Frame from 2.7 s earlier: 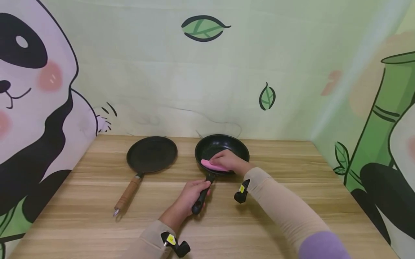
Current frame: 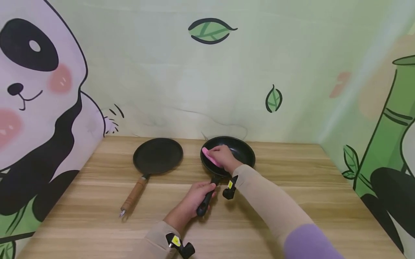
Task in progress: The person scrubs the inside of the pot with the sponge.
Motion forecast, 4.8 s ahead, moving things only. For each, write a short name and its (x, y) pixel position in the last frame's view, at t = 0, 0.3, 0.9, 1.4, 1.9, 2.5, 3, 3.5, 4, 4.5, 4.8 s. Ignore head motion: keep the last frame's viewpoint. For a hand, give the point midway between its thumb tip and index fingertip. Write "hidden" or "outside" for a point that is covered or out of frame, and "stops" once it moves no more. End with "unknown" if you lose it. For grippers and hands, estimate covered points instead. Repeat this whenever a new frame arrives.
pink sponge: (210, 156) (211, 151) (212, 157) (229, 170) (242, 170) hidden hidden (227, 143) (218, 144) (208, 149) (219, 144)
right hand: (206, 151) (207, 147) (206, 151) (218, 165) (237, 165) (238, 152) (233, 146) (226, 145) (217, 145) (209, 150) (217, 146)

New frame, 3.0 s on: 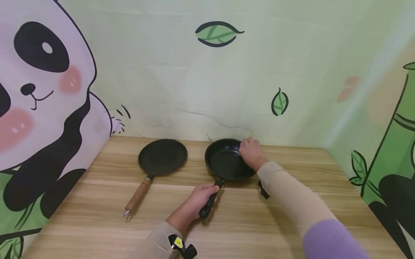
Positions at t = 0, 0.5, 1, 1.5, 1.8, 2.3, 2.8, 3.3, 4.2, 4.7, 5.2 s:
pink sponge: hidden (232, 145) (222, 146) (213, 151) (223, 146) (238, 151) (246, 159) (247, 169) (226, 170) (214, 161) (231, 173)
right hand: (237, 148) (230, 147) (221, 147) (214, 152) (221, 148) (234, 149) (242, 156) (242, 166) (225, 169) (213, 161) (224, 171)

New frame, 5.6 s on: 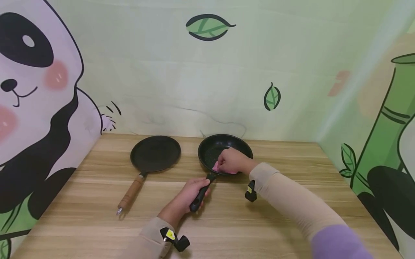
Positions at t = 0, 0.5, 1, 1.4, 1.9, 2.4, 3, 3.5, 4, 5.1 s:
pink sponge: (217, 167) (207, 156) (209, 149) (210, 154) (214, 164) (208, 152) (215, 148) (224, 149) (229, 151) (236, 157)
right hand: (216, 166) (206, 156) (207, 150) (207, 151) (208, 161) (206, 152) (215, 148) (220, 147) (225, 149) (231, 155)

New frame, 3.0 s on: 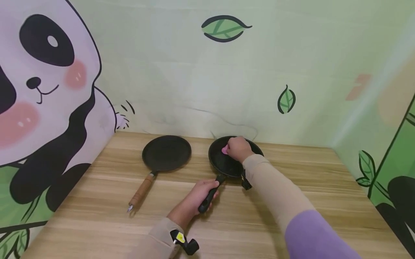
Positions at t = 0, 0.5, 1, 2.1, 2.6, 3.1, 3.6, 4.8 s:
pink sponge: (226, 150) (234, 151) (239, 153) (247, 160) (252, 167) (250, 173) (237, 173) (248, 162)
right hand: (225, 149) (231, 149) (236, 151) (241, 157) (245, 165) (243, 170) (232, 170) (244, 157)

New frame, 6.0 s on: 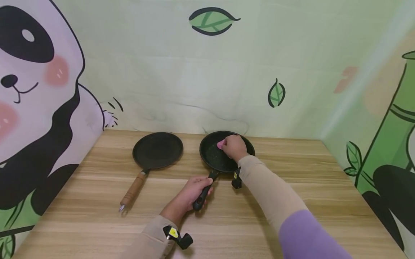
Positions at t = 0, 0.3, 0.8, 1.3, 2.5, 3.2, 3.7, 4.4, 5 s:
pink sponge: (221, 145) (216, 146) (209, 155) (211, 151) (211, 156) (215, 150) (213, 158) (221, 152) (222, 152)
right hand: (220, 146) (215, 147) (209, 156) (210, 153) (211, 157) (214, 152) (213, 158) (220, 153) (221, 153)

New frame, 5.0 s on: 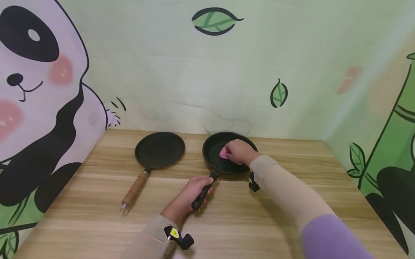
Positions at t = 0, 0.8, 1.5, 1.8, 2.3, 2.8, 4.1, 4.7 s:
pink sponge: (224, 153) (219, 163) (232, 151) (228, 163) (232, 161) (239, 162) (237, 170) (241, 154)
right hand: (223, 153) (220, 164) (232, 151) (227, 161) (230, 159) (234, 159) (236, 164) (238, 152)

